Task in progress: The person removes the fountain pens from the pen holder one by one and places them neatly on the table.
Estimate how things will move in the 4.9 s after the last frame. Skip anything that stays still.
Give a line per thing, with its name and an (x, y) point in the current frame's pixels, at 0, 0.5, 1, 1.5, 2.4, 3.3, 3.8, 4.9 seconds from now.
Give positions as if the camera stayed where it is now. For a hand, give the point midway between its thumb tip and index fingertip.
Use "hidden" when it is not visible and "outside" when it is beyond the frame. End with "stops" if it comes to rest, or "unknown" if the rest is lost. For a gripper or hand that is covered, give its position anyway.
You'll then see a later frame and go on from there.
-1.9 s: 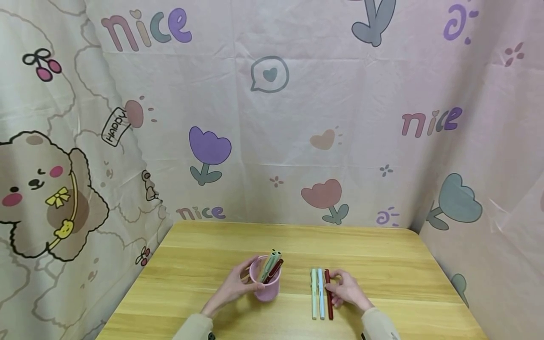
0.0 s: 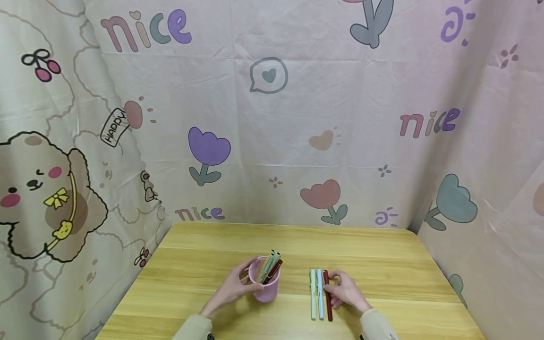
right hand: (322, 288) (324, 285) (322, 279) (315, 274) (298, 272) (280, 268) (272, 267) (271, 272)

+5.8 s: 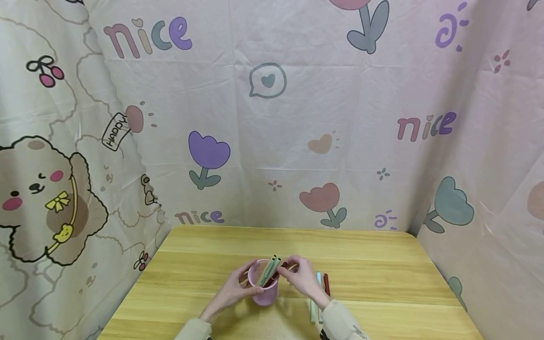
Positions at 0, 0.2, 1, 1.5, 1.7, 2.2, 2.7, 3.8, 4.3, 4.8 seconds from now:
dark red fountain pen: (275, 275) (277, 274) (285, 269) (297, 265) (301, 264) (311, 262) (325, 265) (341, 282) (342, 288) (340, 294)
right hand: (274, 272) (276, 270) (288, 265) (303, 259) (306, 259) (314, 255) (326, 249) (332, 273) (336, 280) (333, 286)

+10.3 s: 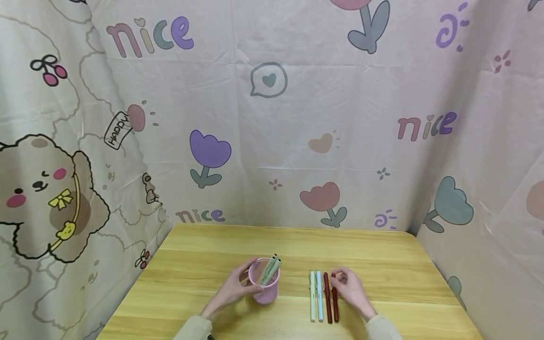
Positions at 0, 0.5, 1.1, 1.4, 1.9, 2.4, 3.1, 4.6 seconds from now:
pale green fountain pen: (269, 270) (269, 270) (269, 270) (269, 270) (269, 270) (270, 270) (271, 271) (282, 261)
right hand: (327, 280) (312, 276) (291, 271) (281, 269) (272, 270) (271, 269) (273, 268) (284, 253)

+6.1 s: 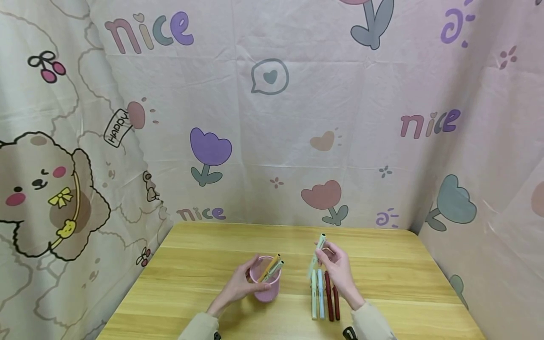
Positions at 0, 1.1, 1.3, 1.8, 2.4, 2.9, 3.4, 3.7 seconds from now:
pale green fountain pen: (316, 256) (346, 279) (348, 281) (349, 287) (351, 294) (350, 297) stops
right hand: (310, 249) (343, 268) (346, 270) (342, 276) (343, 283) (342, 286) (345, 284) (343, 288)

